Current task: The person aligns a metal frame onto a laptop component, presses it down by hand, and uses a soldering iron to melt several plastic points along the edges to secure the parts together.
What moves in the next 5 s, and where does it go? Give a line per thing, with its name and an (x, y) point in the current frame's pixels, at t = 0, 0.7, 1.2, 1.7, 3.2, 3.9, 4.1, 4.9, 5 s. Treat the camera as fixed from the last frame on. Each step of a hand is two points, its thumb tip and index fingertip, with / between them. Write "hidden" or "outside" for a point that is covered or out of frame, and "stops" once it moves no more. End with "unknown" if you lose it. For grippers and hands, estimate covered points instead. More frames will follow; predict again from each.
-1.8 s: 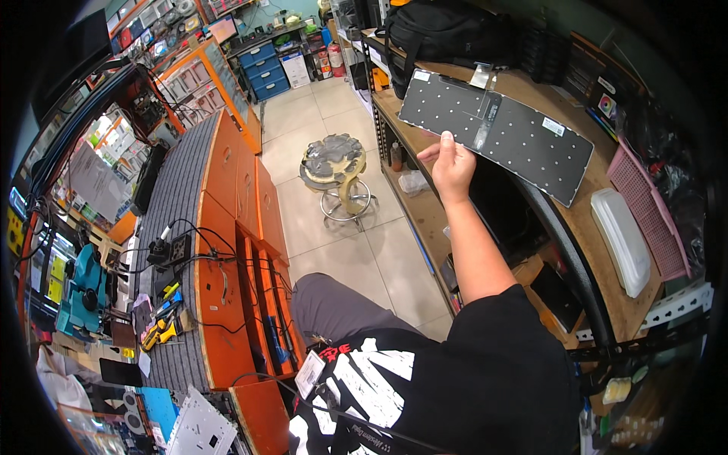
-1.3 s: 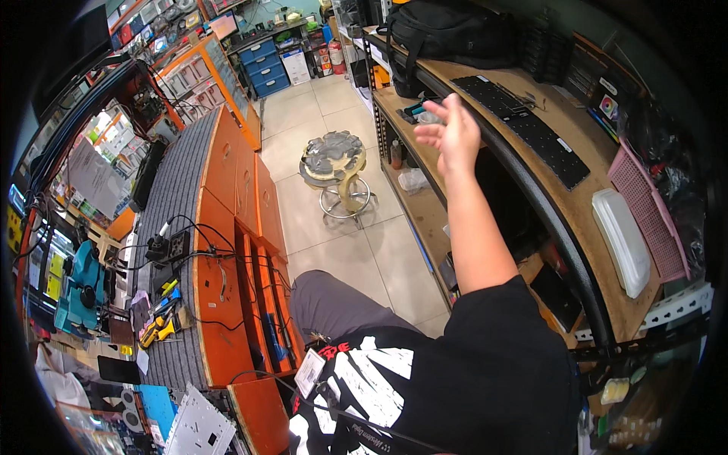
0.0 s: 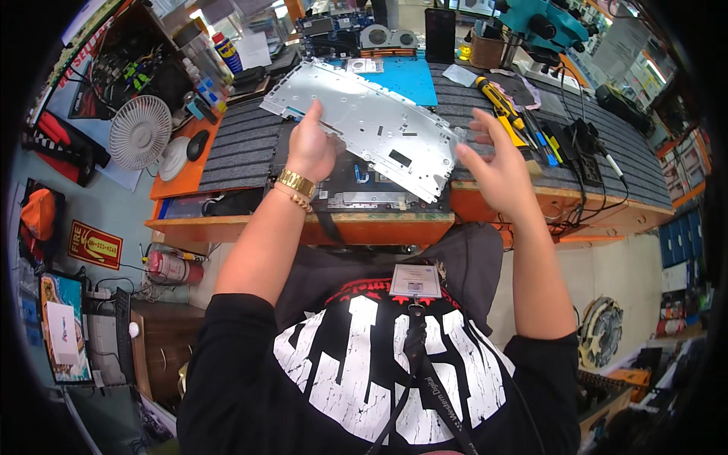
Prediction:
silver metal keyboard backplate: (366, 125) (358, 118) (364, 106) (381, 120) (396, 61) (395, 79) (398, 81) (406, 87) (405, 86)
left hand: (318, 100)/(336, 99) (307, 101)/(345, 97) (330, 116)/(356, 120) (315, 112)/(342, 108) (366, 140)/(352, 129) (363, 143)/(352, 137) (358, 138)/(349, 127) (364, 139)/(363, 133) (365, 138)/(364, 135)
right hand: (458, 149)/(478, 115) (415, 99)/(428, 108) (428, 89)/(441, 98) (481, 52)/(465, 49) (401, 17)/(411, 18) (393, 41)/(402, 35) (398, 42)/(407, 37) (408, 49)/(418, 46) (407, 50)/(417, 47)

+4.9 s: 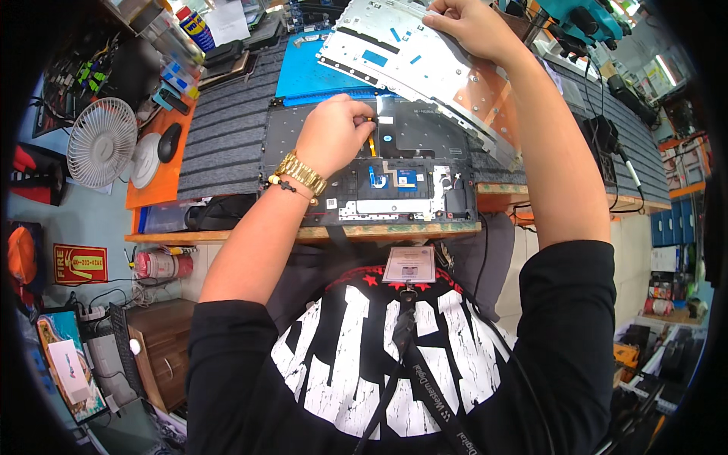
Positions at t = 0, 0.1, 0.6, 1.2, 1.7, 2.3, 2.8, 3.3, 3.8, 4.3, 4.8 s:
silver metal keyboard backplate: (421, 64) (420, 63) (416, 68) (391, 87) (373, 105) (365, 123) (364, 123) (362, 125) (358, 125) stops
left hand: (372, 126)/(369, 118) (372, 125)/(371, 120) (374, 129)/(377, 120) (385, 168)/(393, 155) (387, 189)/(396, 175) (388, 199)/(395, 181) (385, 200)/(396, 181) (386, 200)/(397, 180) (390, 200)/(399, 182) stops
right hand: (428, 20)/(437, 17) (427, 21)/(435, 18) (421, 21)/(432, 19) (382, 42)/(388, 36) (352, 68)/(355, 58) (337, 87)/(344, 76) (336, 88)/(341, 78) (334, 91)/(342, 79) stops

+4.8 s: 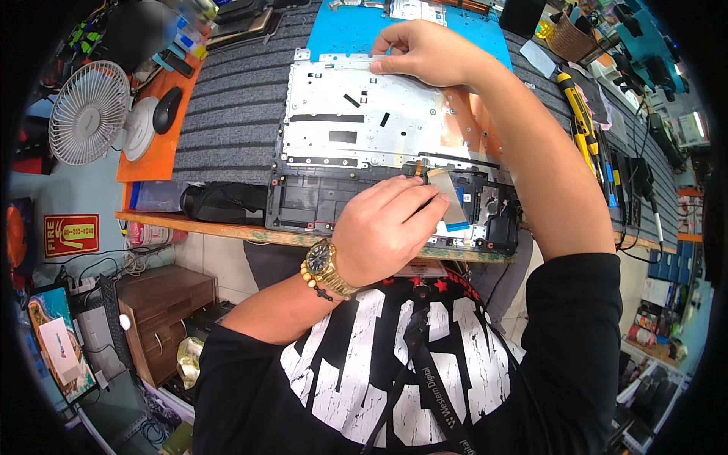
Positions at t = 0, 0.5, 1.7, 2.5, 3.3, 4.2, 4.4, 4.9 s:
silver metal keyboard backplate: (392, 118) (392, 120) (397, 95) (395, 117) (383, 126) (384, 103) (382, 102) (380, 98)
left hand: (429, 214)/(443, 200) (425, 216)/(440, 201) (427, 199)/(438, 187) (423, 181)/(414, 172) (417, 180)/(406, 169) (413, 188)/(411, 160) (406, 191)/(410, 156) (409, 173)/(413, 159)
right hand: (369, 71)/(377, 59) (367, 73)/(376, 61) (380, 33)/(390, 28) (361, 22)/(368, 18) (345, 43)/(353, 34) (358, 41)/(368, 40) stops

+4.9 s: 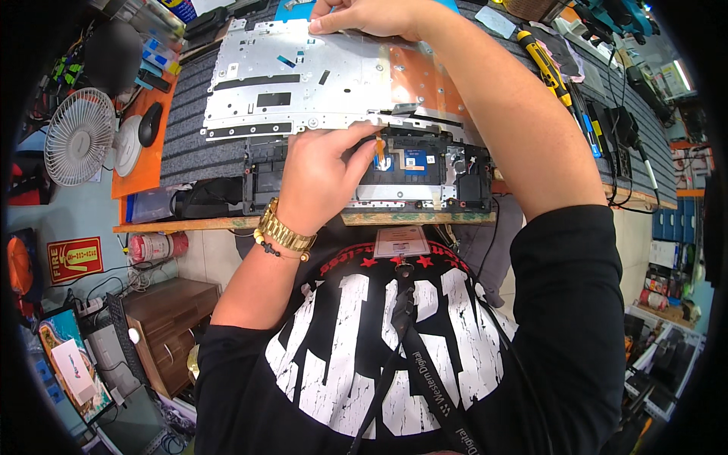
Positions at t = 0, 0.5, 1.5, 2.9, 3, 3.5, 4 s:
left hand: (371, 145)/(373, 131) (372, 132)/(375, 130) (369, 125)/(365, 122) (369, 125)/(365, 115) (369, 124)/(366, 114) (366, 131)/(361, 126) (365, 142)/(365, 128)

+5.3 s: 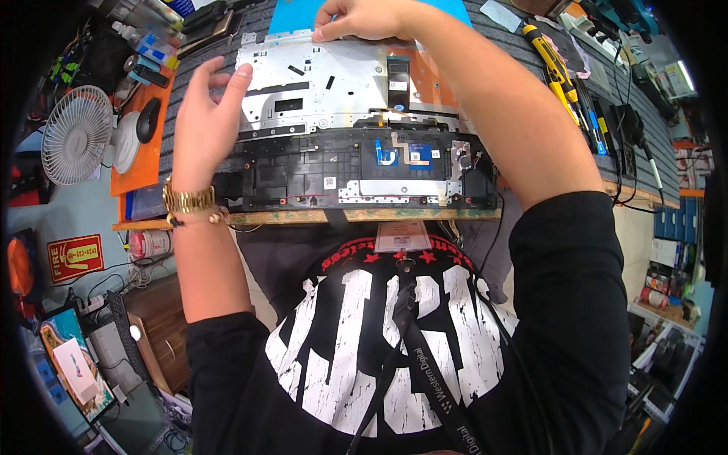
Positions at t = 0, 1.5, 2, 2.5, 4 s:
silver metal keyboard backplate: (344, 86) (359, 88) (360, 88) (361, 91) (363, 95)
left hand: (251, 68)/(229, 59) (249, 75)/(262, 74) (248, 75)/(260, 73) (255, 76)/(261, 74) (264, 79)/(246, 77)
right hand: (314, 39)/(321, 35) (396, 86)/(402, 83) (398, 91)/(397, 76) (400, 94)/(404, 85) (400, 100)/(407, 92)

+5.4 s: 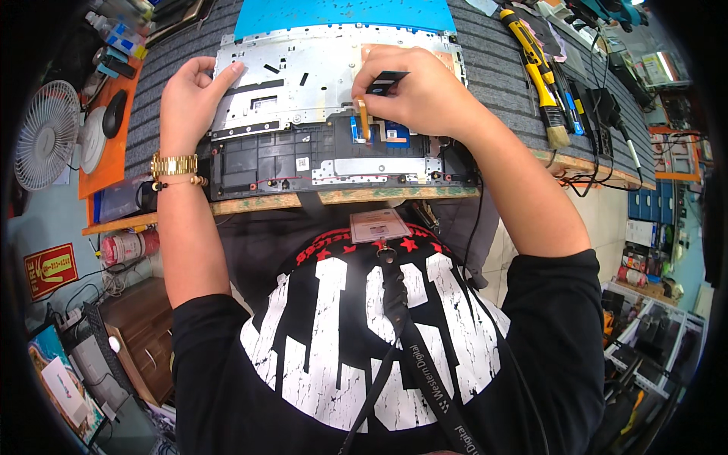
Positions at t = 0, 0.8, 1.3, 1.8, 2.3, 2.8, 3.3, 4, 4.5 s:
silver metal keyboard backplate: (333, 78) (334, 80) (334, 82) (337, 83) (339, 82) (339, 81) (340, 83) (335, 83) (349, 76)
left hand: (240, 67)/(215, 69) (242, 72)/(214, 70) (242, 73)/(212, 72) (242, 72)/(211, 74) (242, 75)/(213, 78) (234, 74)/(210, 75) (233, 75)/(210, 75) (209, 108)/(192, 116) (216, 105)/(209, 122)
right hand: (361, 102)/(357, 93) (363, 91)/(364, 79) (412, 83)/(400, 81) (439, 76)/(429, 67) (461, 81)/(468, 63) (465, 95)/(465, 67) (458, 109)/(462, 64) (478, 150)/(478, 141) (471, 117)/(464, 124)

